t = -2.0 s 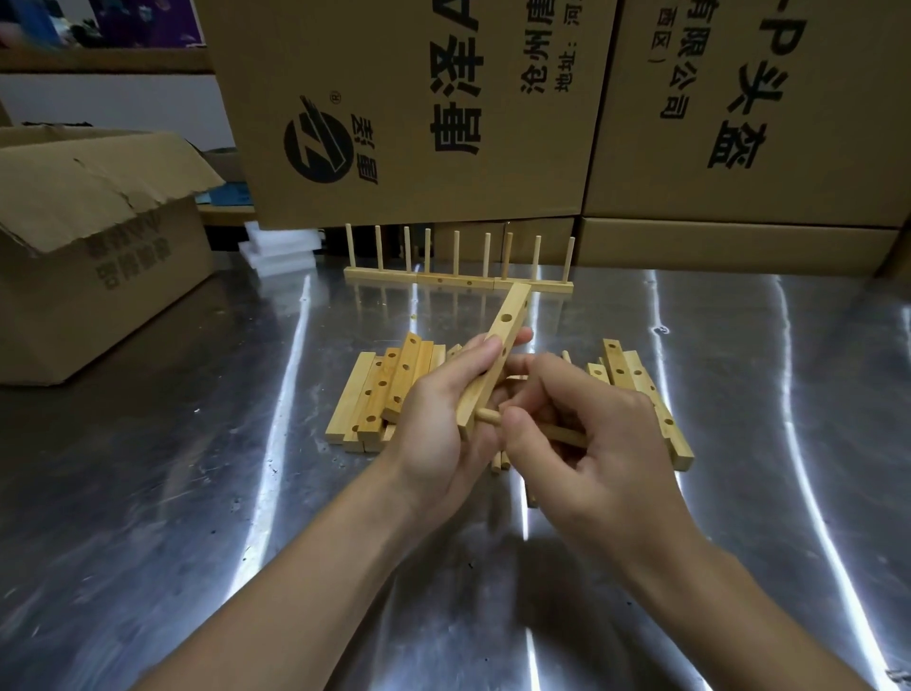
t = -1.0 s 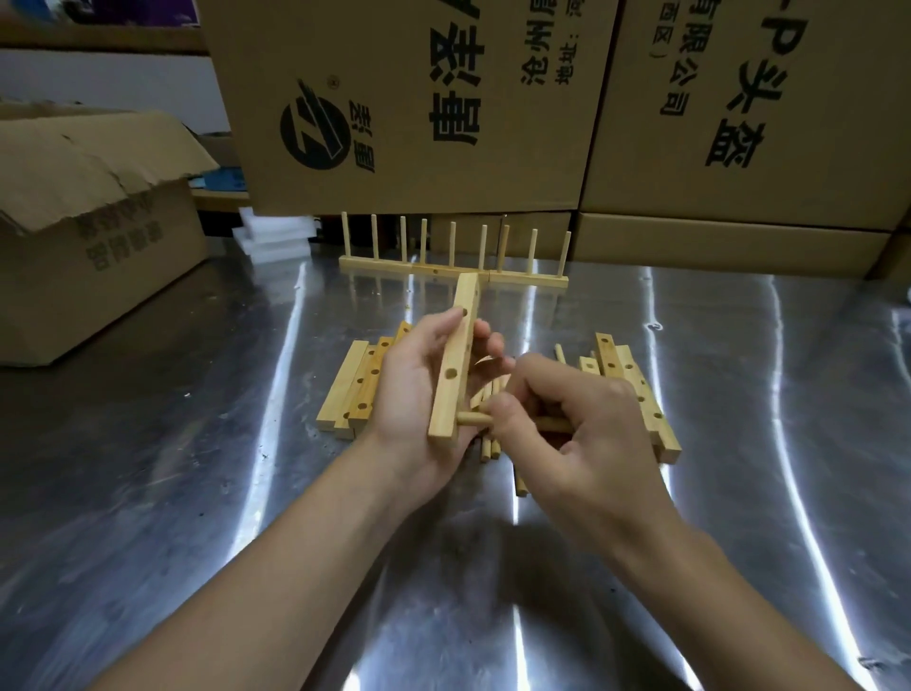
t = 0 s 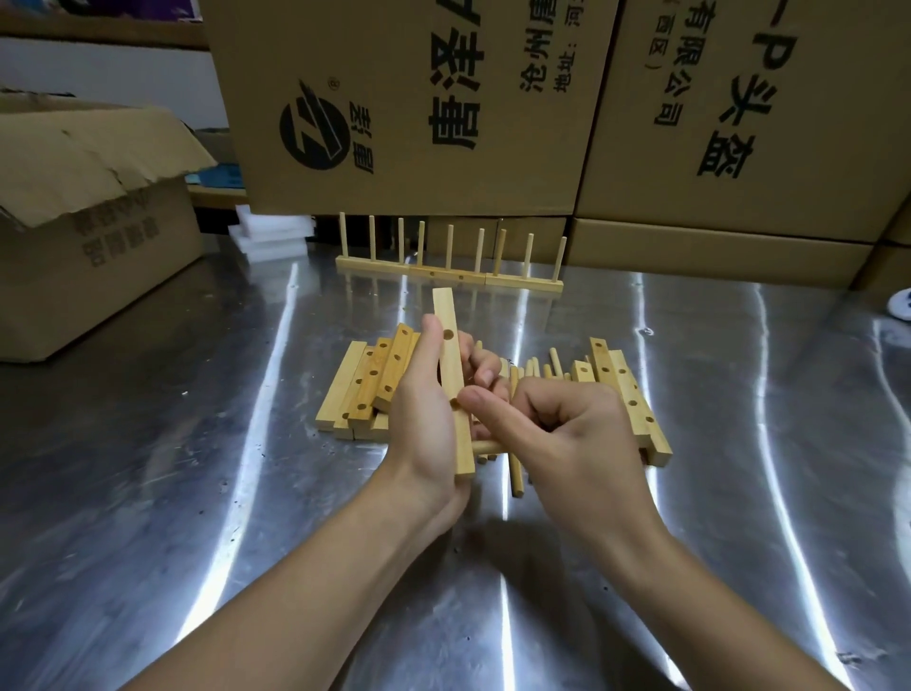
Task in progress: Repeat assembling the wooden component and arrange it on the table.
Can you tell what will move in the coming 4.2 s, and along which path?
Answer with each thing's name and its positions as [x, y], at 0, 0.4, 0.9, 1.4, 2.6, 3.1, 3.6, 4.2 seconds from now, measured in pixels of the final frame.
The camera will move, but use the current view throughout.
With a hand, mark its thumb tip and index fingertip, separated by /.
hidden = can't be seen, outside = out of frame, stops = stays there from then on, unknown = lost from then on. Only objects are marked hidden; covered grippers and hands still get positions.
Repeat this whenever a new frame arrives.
pale wooden bar with holes: [454, 380] [456, 374] [408, 353] [406, 351] [450, 369] [463, 388] [470, 393] [492, 380]
wooden dowel: [524, 447] [526, 444] [460, 360] [461, 359] [502, 454] [523, 472] [524, 479] [541, 471]
wooden dowel: hidden hidden hidden [492, 435] [520, 381] [519, 390] [526, 398] [547, 391]
left hand: [437, 313]/[473, 367] [446, 301]/[472, 362] [388, 301]/[423, 311] [387, 300]/[424, 300] [459, 304]/[480, 300] [469, 317]/[501, 343] [475, 319]/[504, 349] [486, 304]/[539, 329]
right hand: [471, 390]/[531, 456] [477, 390]/[524, 450] [492, 456]/[542, 467] [490, 439]/[538, 446] [499, 375]/[512, 392] [530, 348]/[499, 375] [499, 379]/[493, 396] [523, 370]/[510, 382]

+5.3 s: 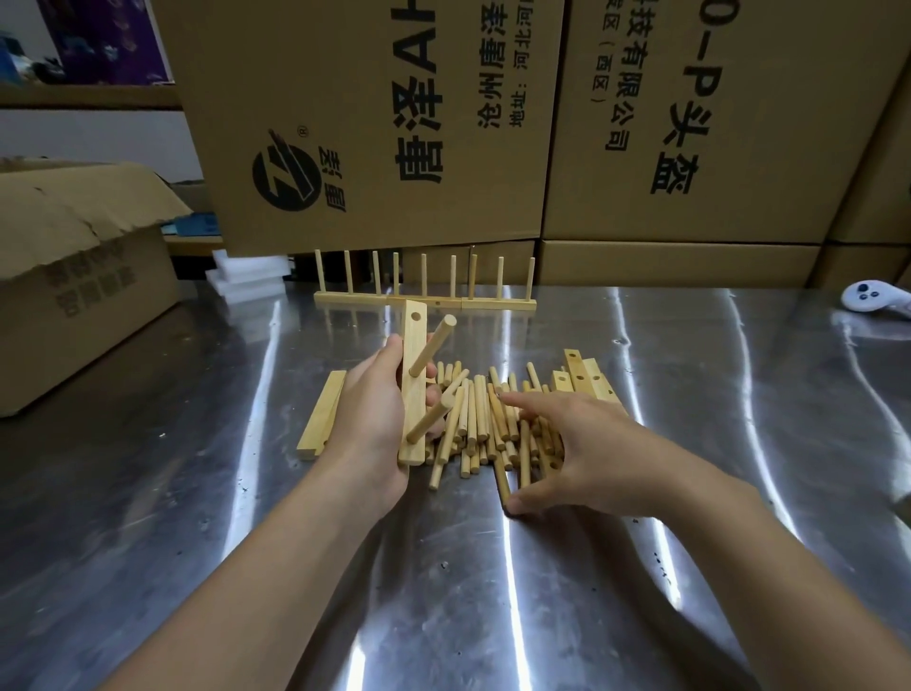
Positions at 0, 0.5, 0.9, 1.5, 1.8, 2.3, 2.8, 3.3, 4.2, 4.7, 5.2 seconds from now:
pale wooden bar with holes: [414, 382] [421, 387] [441, 395] [472, 416] [469, 415] [472, 402] [488, 404] [502, 407] [486, 404] [478, 402] [470, 406]
wooden dowel: [430, 419] [437, 426] [462, 449] [490, 496] [499, 501] [508, 511] [521, 531] [549, 538] [518, 524] [519, 515] [518, 499]
wooden dowel: [431, 346] [442, 351] [474, 371] [518, 416] [523, 422] [530, 432] [547, 451] [569, 455] [546, 448] [545, 432] [542, 416]
wooden dowel: hidden [559, 338] [536, 354] [539, 353] [546, 356] [545, 361] [552, 368] [565, 372] [555, 371] [561, 355] [565, 336]
left hand: [397, 337]/[439, 353] [406, 338]/[448, 345] [429, 340]/[478, 353] [466, 362]/[505, 387] [467, 356]/[489, 388] [487, 349]/[500, 305] [538, 380]/[535, 314] [538, 416]/[565, 336] [516, 364]/[519, 315] [503, 355]/[530, 334] [516, 379]/[519, 337]
right hand: [499, 501]/[499, 380] [601, 312]/[527, 333] [573, 349]/[538, 346] [535, 354]/[542, 354] [537, 349]/[548, 355] [520, 356]/[519, 359] [550, 325]/[523, 348] [580, 305]/[520, 337] [532, 359]/[526, 389] [540, 339]/[524, 368] [575, 325]/[570, 337]

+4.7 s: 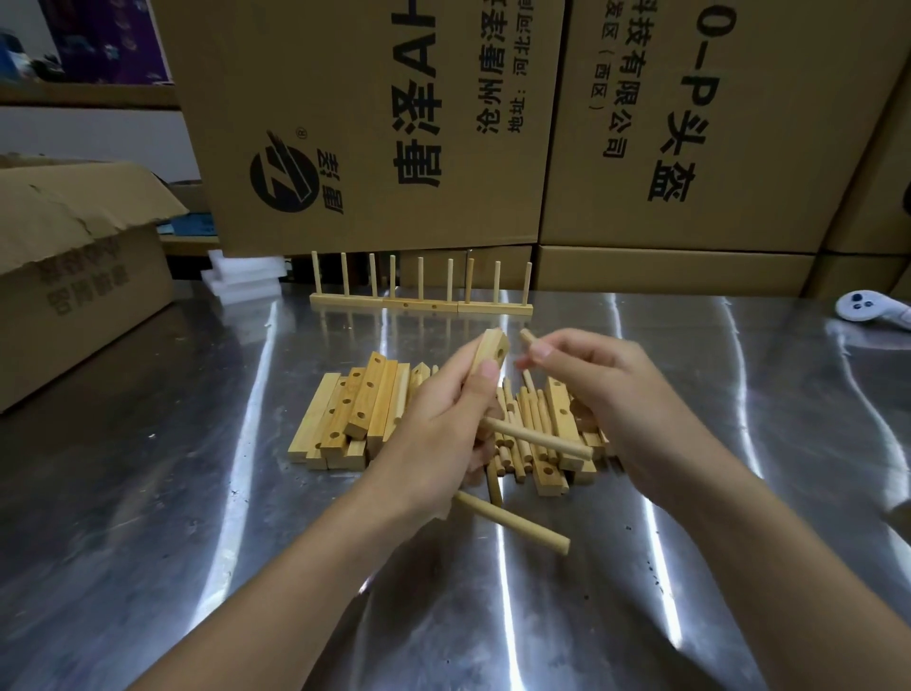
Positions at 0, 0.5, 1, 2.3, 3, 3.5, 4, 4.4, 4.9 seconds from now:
pale wooden bar with holes: [471, 406] [464, 411] [463, 406] [507, 409] [443, 422] [481, 410] hidden hidden hidden
wooden dowel: [511, 521] [511, 505] [514, 509] [565, 530] [428, 404] [508, 378] hidden hidden hidden
wooden dowel: [538, 437] [536, 422] [535, 428] [570, 446] [435, 353] [511, 340] hidden hidden hidden
wooden dowel: [555, 360] [560, 341] [544, 350] [562, 367] [440, 315] [516, 311] hidden hidden hidden
left hand: [498, 359]/[525, 338] [511, 383]/[514, 342] [510, 383]/[506, 335] [542, 400]/[537, 323] [453, 366]/[486, 364] [435, 352]/[530, 386] unknown
right hand: [534, 344]/[519, 373] [570, 331]/[564, 342] [551, 338]/[531, 344] [535, 349]/[520, 378] [504, 371]/[487, 353] [499, 371]/[492, 376] unknown

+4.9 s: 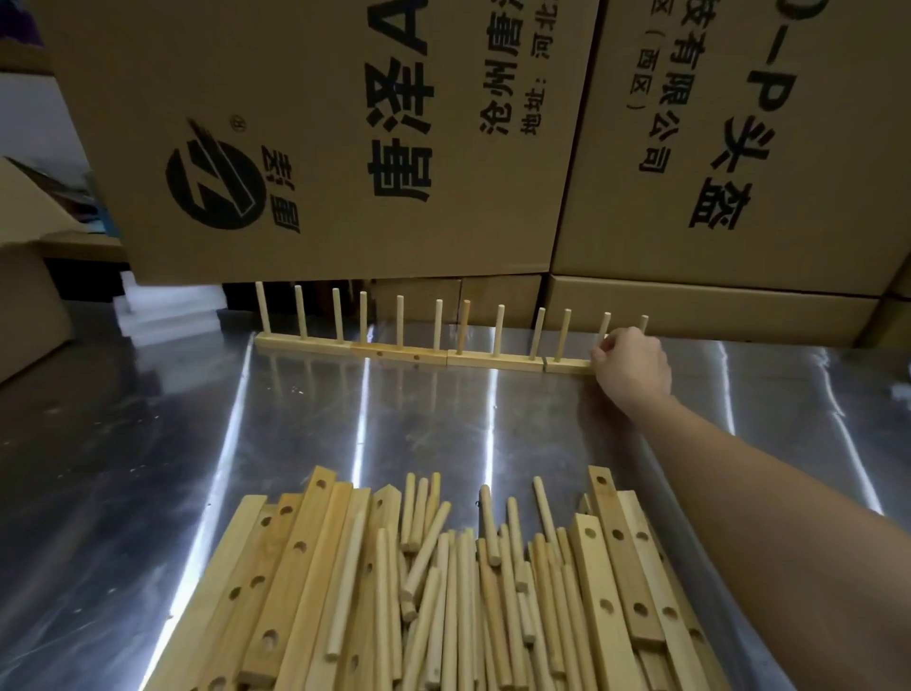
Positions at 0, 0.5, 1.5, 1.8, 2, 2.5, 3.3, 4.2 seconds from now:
golden wooden bar with holes: [292, 573] [292, 573] [292, 573] [292, 573] [292, 573] [292, 573] [276, 542] [275, 498]

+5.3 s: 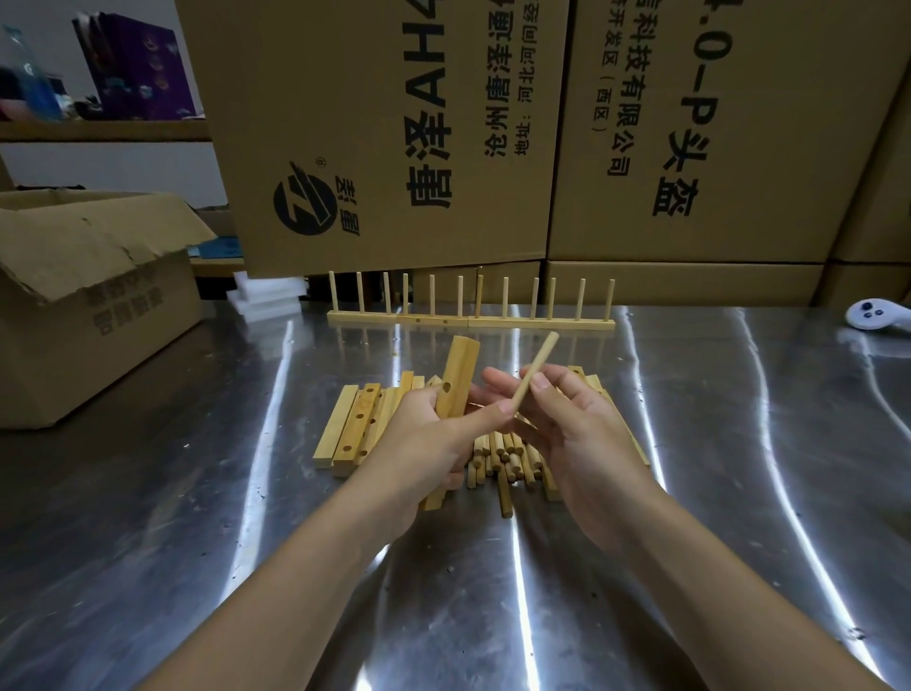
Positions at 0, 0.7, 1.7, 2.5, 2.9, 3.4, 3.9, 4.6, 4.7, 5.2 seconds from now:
golden wooden bar with holes: [448, 416] [437, 408] [473, 418] [490, 402] [490, 400] [455, 419] [430, 420] [433, 417] [436, 418] [439, 421]
wooden dowel: [534, 372] [548, 368] [531, 382] [555, 395] [544, 378] [509, 348] [416, 330] [426, 325] [431, 326] [423, 331]
left hand: [511, 399]/[496, 411] [485, 367]/[502, 378] [479, 364]/[499, 348] [506, 381]/[521, 339] [507, 380]/[520, 334] [457, 371]/[473, 353] [435, 380]/[455, 371] [442, 376]/[465, 372] [443, 375]/[467, 375] [466, 380]/[472, 378]
right hand: [534, 374]/[513, 373] [555, 365]/[533, 359] [520, 379]/[518, 388] [536, 376]/[529, 405] [538, 360]/[515, 401] [623, 321]/[550, 342] [487, 454]/[491, 422] [550, 362]/[531, 358] [553, 365]/[535, 358] [534, 371]/[526, 372]

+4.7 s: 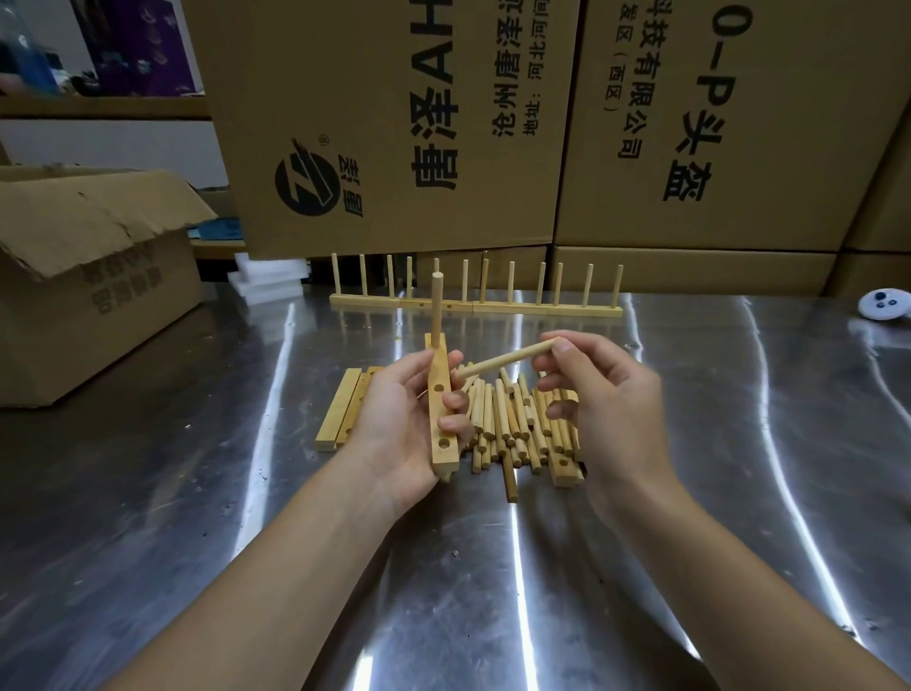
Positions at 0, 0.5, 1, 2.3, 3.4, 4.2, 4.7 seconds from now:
golden wooden bar with holes: [441, 402] [445, 405] [453, 400] [475, 417] [416, 392] stops
wooden dowel: [437, 308] [429, 313] [489, 315] [534, 345] [405, 301] [395, 301] [410, 299]
wooden dowel: [507, 359] [517, 361] [507, 384] [532, 416] [431, 337] [423, 336] [438, 339]
wooden dowel: hidden hidden hidden hidden hidden [508, 377] [487, 390]
left hand: [449, 358]/[473, 358] [472, 363]/[478, 362] [451, 354]/[486, 357] [464, 355]/[507, 364] [428, 345]/[436, 337] [420, 343]/[428, 337] [426, 349]/[429, 332]
right hand: [563, 348]/[544, 341] [543, 355]/[535, 355] [524, 388]/[527, 389] [494, 409]/[491, 424] [525, 419]/[521, 410] [557, 342]/[529, 340] [541, 355]/[513, 352]

